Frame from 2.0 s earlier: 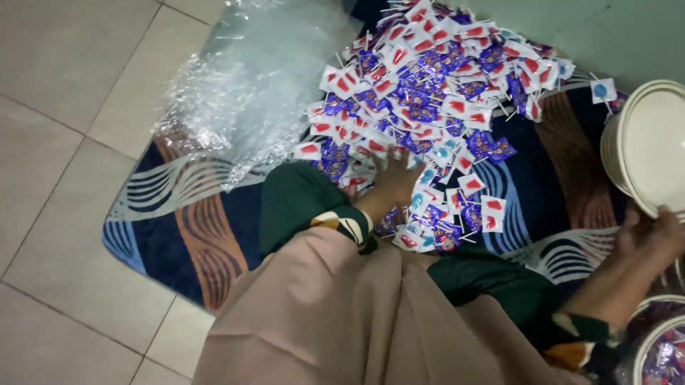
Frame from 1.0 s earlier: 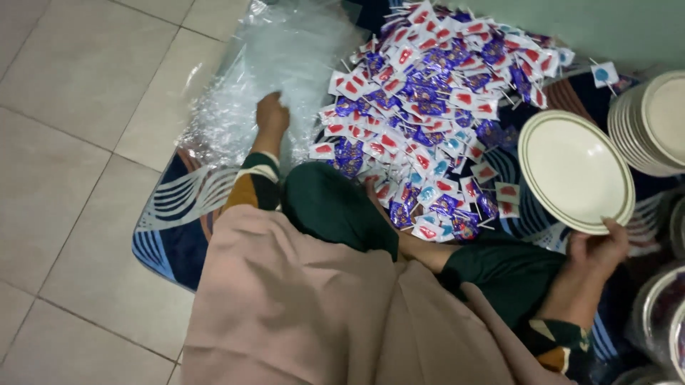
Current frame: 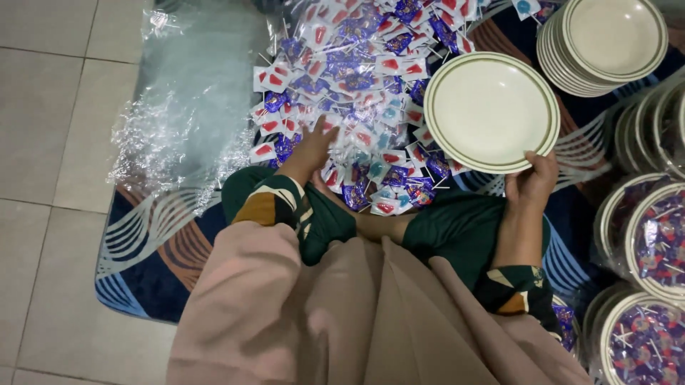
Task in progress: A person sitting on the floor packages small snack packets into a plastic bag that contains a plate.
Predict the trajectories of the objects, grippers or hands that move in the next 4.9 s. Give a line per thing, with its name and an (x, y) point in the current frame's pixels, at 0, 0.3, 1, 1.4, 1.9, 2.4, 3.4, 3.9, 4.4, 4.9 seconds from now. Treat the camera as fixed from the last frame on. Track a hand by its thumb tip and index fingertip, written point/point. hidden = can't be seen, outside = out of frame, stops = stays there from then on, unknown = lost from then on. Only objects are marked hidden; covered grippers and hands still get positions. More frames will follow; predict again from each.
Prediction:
cream plate with green rim: (491, 112) (465, 135) (422, 185) (409, 166) (425, 139) (407, 129) (377, 104) (378, 106) (453, 153) (478, 82)
clear plastic bag: (353, 86) (356, 77) (367, 79) (377, 85) (382, 85) (381, 89) (387, 110) (383, 113) (468, 127) (489, 99)
left hand: (325, 156)/(337, 130) (348, 131)/(353, 117) (359, 144)/(358, 112) (359, 130)/(370, 117) (357, 138)/(368, 121) (344, 116)/(302, 119) (364, 107)/(370, 125) (338, 142)/(339, 131) (416, 64)/(422, 51) (439, 110)/(433, 103)
right hand: (527, 150)/(544, 125) (516, 156)/(517, 132) (476, 175)/(466, 156) (460, 167)/(453, 158) (469, 158)/(469, 148) (442, 156)/(448, 145) (473, 113)/(460, 101) (444, 138)/(444, 123) (561, 92)/(570, 76) (558, 118)/(557, 116)

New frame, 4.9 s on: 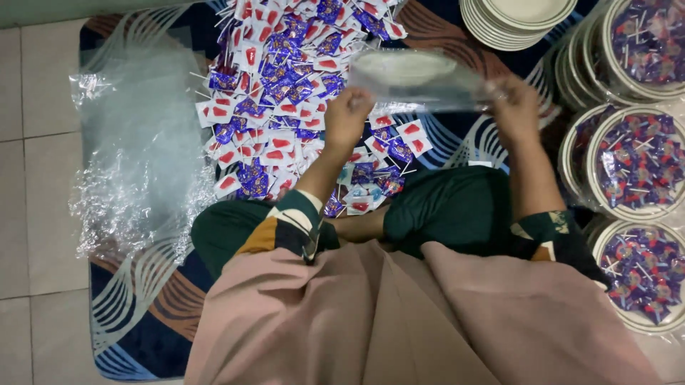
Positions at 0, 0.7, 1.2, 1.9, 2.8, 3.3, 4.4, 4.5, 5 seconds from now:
cream plate with green rim: (405, 67) (401, 94) (394, 94) (398, 94) (398, 95) stops
clear plastic bag: (417, 81) (402, 101) (393, 109) (398, 106) (398, 105) (398, 103) stops
left hand: (375, 103)/(369, 97) (359, 131)/(361, 130) (338, 134)/(338, 136) (354, 138)/(353, 141) (354, 128)/(356, 129) (359, 124)/(365, 127) (381, 160)/(380, 141) (374, 156)/(371, 144) (361, 121)/(360, 119)
right hand: (487, 82)/(487, 80) (457, 122)/(452, 118) (428, 140)/(425, 131) (436, 124)/(438, 115) (433, 159)/(426, 156) (440, 129)/(439, 122) (451, 127)/(447, 119) (447, 131)/(442, 123) (439, 133)/(430, 133)

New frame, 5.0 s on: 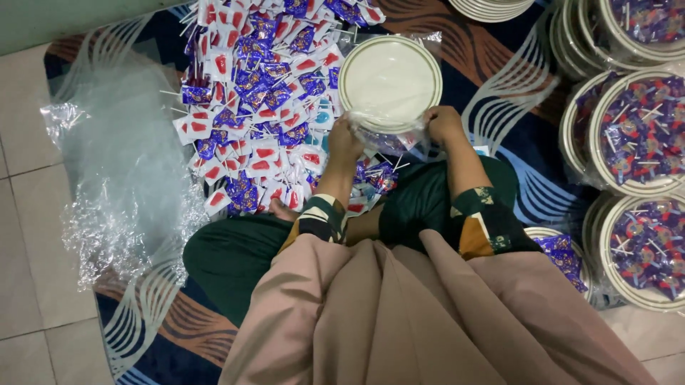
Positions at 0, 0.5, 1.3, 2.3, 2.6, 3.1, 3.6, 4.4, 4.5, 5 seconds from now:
cream plate with green rim: (390, 83) (390, 84) (381, 101) (386, 94) stops
purple lollipop packet: hidden hidden hidden hidden hidden hidden hidden (316, 155) (340, 150) (387, 130)
left hand: (348, 118)/(348, 115) (337, 111)/(340, 113) (347, 114)/(353, 116) (362, 128)/(355, 101) (371, 142)/(352, 110) (286, 159)/(272, 139) (260, 154)/(259, 138) (306, 155)/(298, 148) (300, 153)/(293, 148) (297, 150)/(290, 145)
right hand: (432, 120)/(423, 122) (440, 105)/(442, 94) (412, 125)/(409, 111) (417, 134)/(414, 91) (415, 136)/(404, 113) (425, 118)/(413, 106) (425, 119)/(413, 112) (341, 155)/(339, 136) (354, 155)/(350, 140) (402, 131)/(399, 123)

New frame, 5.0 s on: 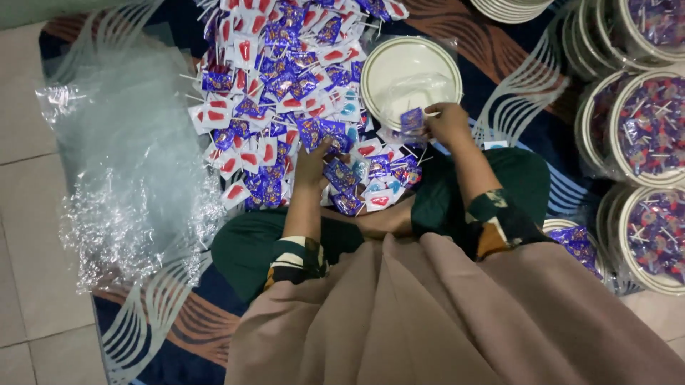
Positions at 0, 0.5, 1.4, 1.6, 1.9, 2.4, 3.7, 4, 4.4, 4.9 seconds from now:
purple lollipop packet: (412, 121) (395, 69) stops
purple lollipop packet: hidden (345, 167) (424, 97) (419, 70) stops
purple lollipop packet: (334, 136) (339, 132) (330, 131) (336, 131) (366, 142) (432, 126) (405, 96) stops
purple lollipop packet: hidden hidden hidden hidden hidden hidden (346, 168) (412, 141) (423, 100) (425, 95)
purple lollipop packet: (311, 133) (312, 130) (308, 133) (310, 131) (344, 135) (327, 131) (314, 127) (300, 131) (314, 131) (367, 152)
left hand: (330, 136)/(320, 131) (333, 132)/(324, 128) (323, 135)/(321, 135) (329, 136)/(325, 135) (355, 142)/(352, 139) (347, 143)/(349, 130) (333, 127)/(350, 125) (317, 132)/(318, 129) (331, 135)/(338, 130) (382, 167)/(384, 178)
right hand: (425, 123)/(421, 115) (371, 167)/(367, 159) (427, 117)/(430, 114) (418, 121)/(409, 115) (381, 130)/(374, 120) (440, 122)/(440, 113) (359, 175)/(357, 161) (417, 136)/(415, 135) (431, 115)/(427, 107) (377, 146)/(372, 126)

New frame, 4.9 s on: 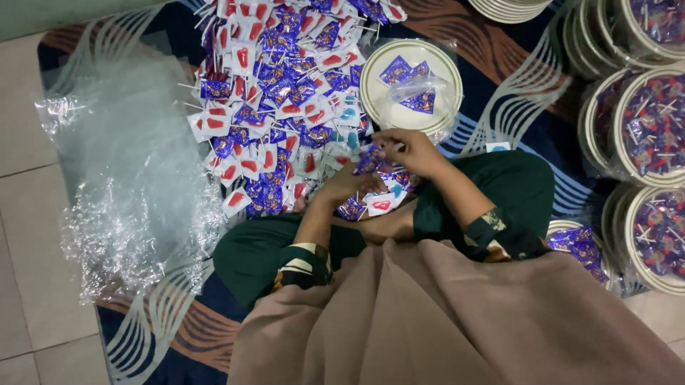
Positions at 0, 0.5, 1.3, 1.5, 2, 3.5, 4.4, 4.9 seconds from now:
purple lollipop packet: (369, 158) (386, 164) (404, 111) (416, 103) (412, 101) (419, 103) hidden hidden
purple lollipop packet: hidden hidden hidden hidden (381, 168) (376, 159) (417, 103) (411, 108)
white and red lollipop packet: hidden hidden hidden hidden hidden (309, 159) (326, 158) (341, 161)
white and red lollipop packet: hidden hidden hidden hidden hidden (292, 134) (310, 129) (318, 136)
left hand: (385, 173)/(387, 183) (372, 159)/(374, 154) (360, 153)/(358, 140) (338, 150)/(335, 134) (329, 162)/(326, 135) (304, 137)/(294, 132) (314, 143)/(308, 139) (331, 143)/(325, 139)
right hand: (379, 151)/(373, 132) (406, 158)/(404, 147) (412, 124)/(395, 113) (420, 126)/(403, 112) (418, 115)/(400, 109) (384, 162)/(378, 153) (423, 130)/(412, 109) (367, 158)/(362, 151)

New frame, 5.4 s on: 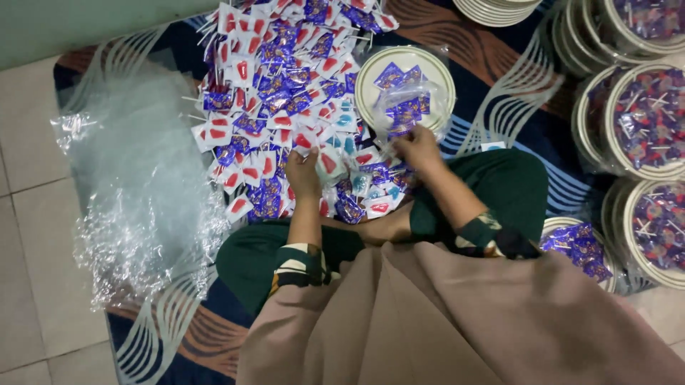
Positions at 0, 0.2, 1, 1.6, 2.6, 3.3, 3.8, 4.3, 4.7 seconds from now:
purple lollipop packet: (400, 133) (418, 128) (394, 120) (394, 119) (401, 89) (398, 82) stops
white and red lollipop packet: (330, 164) (331, 164) (332, 162) (331, 162) (333, 163) (349, 161) (415, 102) (398, 112) (398, 112)
white and red lollipop packet: (304, 141) (307, 141) (309, 139) (309, 138) (311, 138) (323, 135) (328, 132) (343, 134) (355, 142)
left hand: (316, 154)/(308, 148) (321, 152)/(313, 146) (320, 149)/(311, 142) (321, 147)/(312, 140) (321, 151)/(312, 146) (336, 144)/(332, 144) (335, 144)/(333, 142) (351, 145)/(350, 139) (365, 157)/(363, 154)
right hand: (395, 141)/(399, 138) (415, 139)/(418, 137) (409, 135)/(410, 129) (413, 135)/(408, 132) (401, 111)/(401, 112) (352, 162)/(358, 156) (415, 112)/(411, 110) (389, 145)/(384, 138) (377, 174)/(374, 159)

